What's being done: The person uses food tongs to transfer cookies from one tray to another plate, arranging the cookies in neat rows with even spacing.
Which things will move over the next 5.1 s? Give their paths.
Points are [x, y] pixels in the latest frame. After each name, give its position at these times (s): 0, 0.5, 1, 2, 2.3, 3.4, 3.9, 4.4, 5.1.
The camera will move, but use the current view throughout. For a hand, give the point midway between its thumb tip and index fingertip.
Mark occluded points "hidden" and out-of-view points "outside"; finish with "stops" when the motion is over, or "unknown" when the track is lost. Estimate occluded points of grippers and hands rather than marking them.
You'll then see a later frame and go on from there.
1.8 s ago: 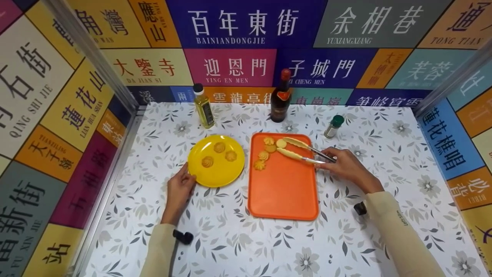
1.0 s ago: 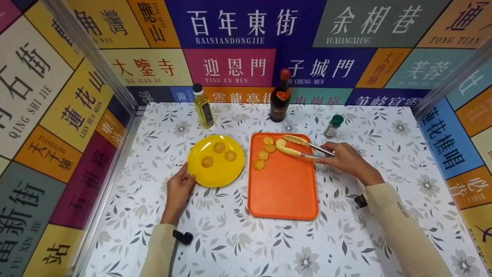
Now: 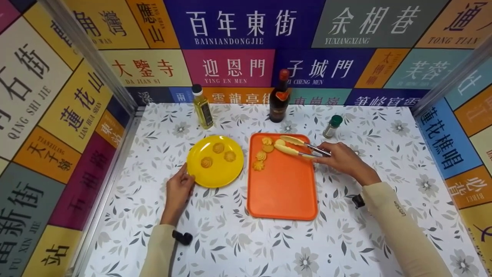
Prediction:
metal tongs with yellow tips: [303, 148] [303, 150] [304, 151] [306, 152] [304, 153] [288, 153] [277, 151] [267, 152] [257, 156]
pale round cookie: [280, 143] [279, 143] [280, 144] [281, 145] [279, 146] [263, 147] [251, 146] [241, 148] [232, 153]
right hand: [319, 153] [319, 154] [319, 154] [323, 158] [321, 158] [306, 158] [295, 156] [285, 156] [278, 160]

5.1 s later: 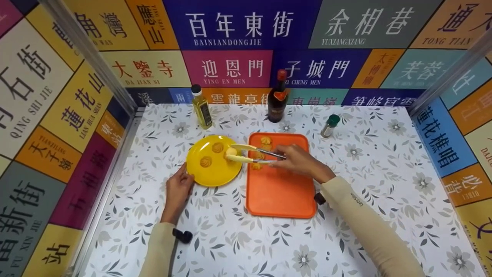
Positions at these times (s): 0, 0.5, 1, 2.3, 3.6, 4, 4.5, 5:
metal tongs with yellow tips: [256, 155] [250, 159] [247, 162] [248, 166] [249, 166] [251, 162] [261, 159] [270, 156]
pale round cookie: [231, 152] [227, 158] [223, 162] [224, 166] stops
right hand: [276, 158] [269, 162] [266, 165] [267, 168] [267, 167] [271, 164] [280, 161] [287, 160]

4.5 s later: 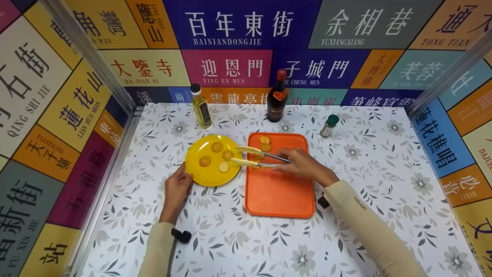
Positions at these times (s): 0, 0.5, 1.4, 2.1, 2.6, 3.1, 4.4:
metal tongs with yellow tips: [261, 158] [269, 156] [279, 151] [288, 149] stops
right hand: [279, 161] [287, 160] [296, 155] [305, 154] [305, 154] [305, 153] [302, 152]

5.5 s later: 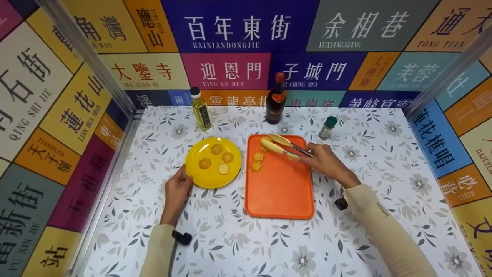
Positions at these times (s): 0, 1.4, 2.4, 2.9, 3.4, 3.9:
metal tongs with yellow tips: [288, 148] [282, 148] [269, 147] [265, 146] [261, 147] [258, 149]
golden flower-shaped cookie: [265, 138] [257, 139] [244, 138] [240, 138] [236, 139] [232, 143]
right hand: [303, 153] [299, 154] [286, 151] [279, 149] [278, 152] [274, 155]

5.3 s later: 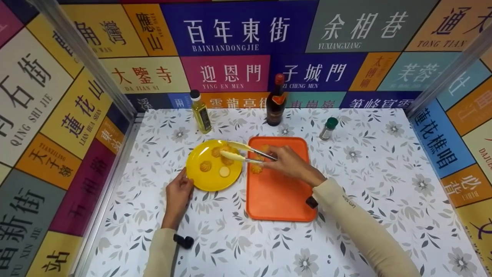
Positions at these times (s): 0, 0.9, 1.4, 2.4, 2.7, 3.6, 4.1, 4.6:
metal tongs with yellow tips: [249, 155] [244, 160] [242, 164] [240, 164] [240, 163] [240, 161] [247, 159] [254, 159]
golden flower-shaped cookie: [225, 148] [221, 156] [219, 160] stops
right hand: [266, 159] [262, 165] [259, 167] [257, 165] [256, 165] [257, 163] [265, 163] [270, 162]

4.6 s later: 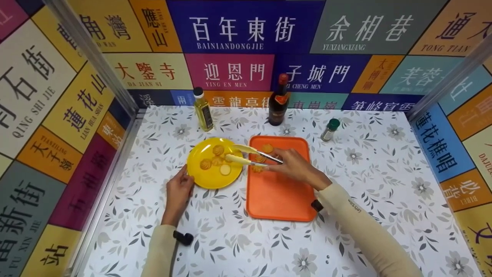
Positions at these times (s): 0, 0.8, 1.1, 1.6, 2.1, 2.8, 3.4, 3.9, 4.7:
metal tongs with yellow tips: [255, 158] [267, 155] [271, 155] [279, 154] [286, 153] stops
right hand: [271, 161] [283, 159] [288, 159] [295, 159] [302, 159] [306, 161] [305, 161] stops

